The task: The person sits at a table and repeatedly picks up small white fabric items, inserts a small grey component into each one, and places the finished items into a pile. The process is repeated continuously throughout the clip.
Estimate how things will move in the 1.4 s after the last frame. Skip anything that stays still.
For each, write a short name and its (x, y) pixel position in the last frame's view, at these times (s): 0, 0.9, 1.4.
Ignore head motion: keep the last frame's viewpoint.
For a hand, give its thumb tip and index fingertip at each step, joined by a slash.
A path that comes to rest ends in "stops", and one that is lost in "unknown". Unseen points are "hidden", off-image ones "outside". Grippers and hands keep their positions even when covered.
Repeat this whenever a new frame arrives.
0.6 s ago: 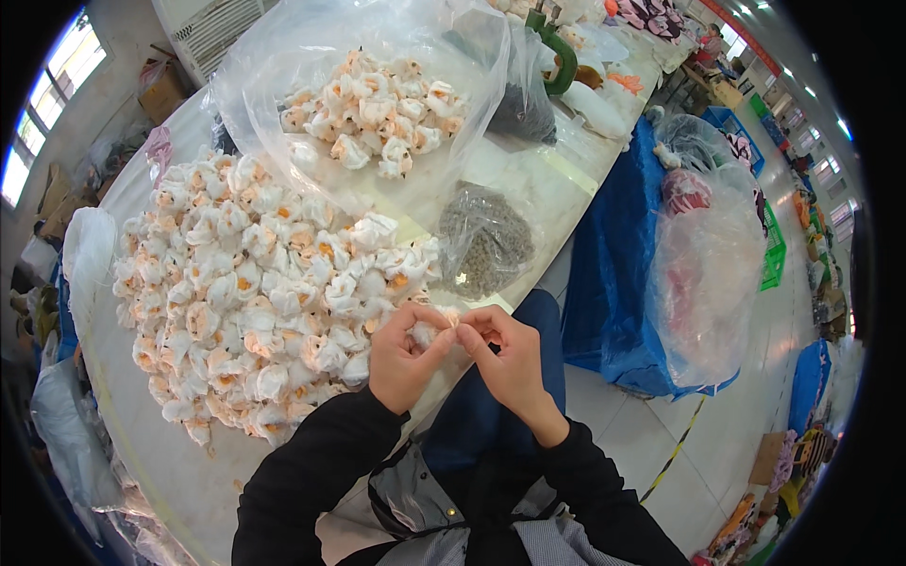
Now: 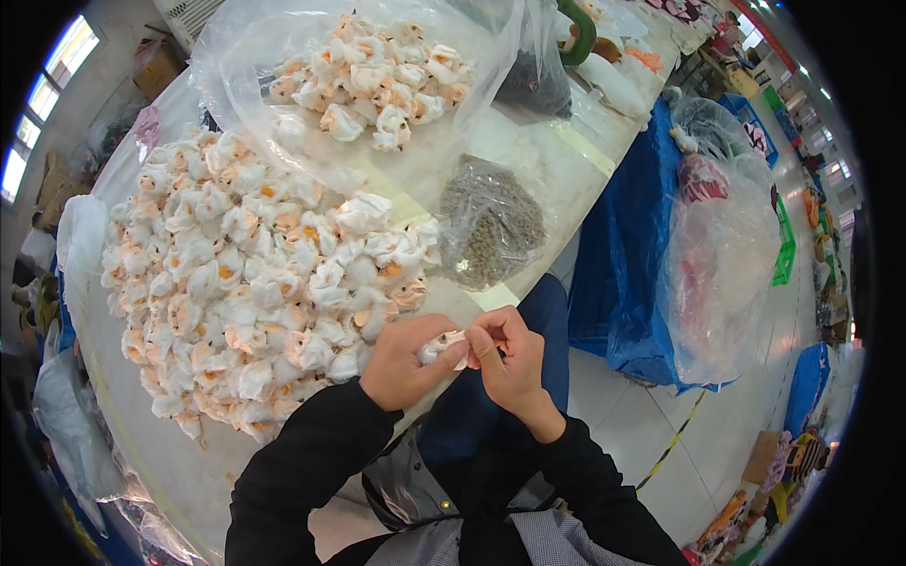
small white fabric item: (443, 347) (426, 341) (421, 336)
left hand: (464, 350)/(460, 338) (441, 336)/(439, 336) (435, 331)/(432, 329)
right hand: (467, 331)/(470, 331) (484, 249)/(490, 246) (443, 306)/(446, 305)

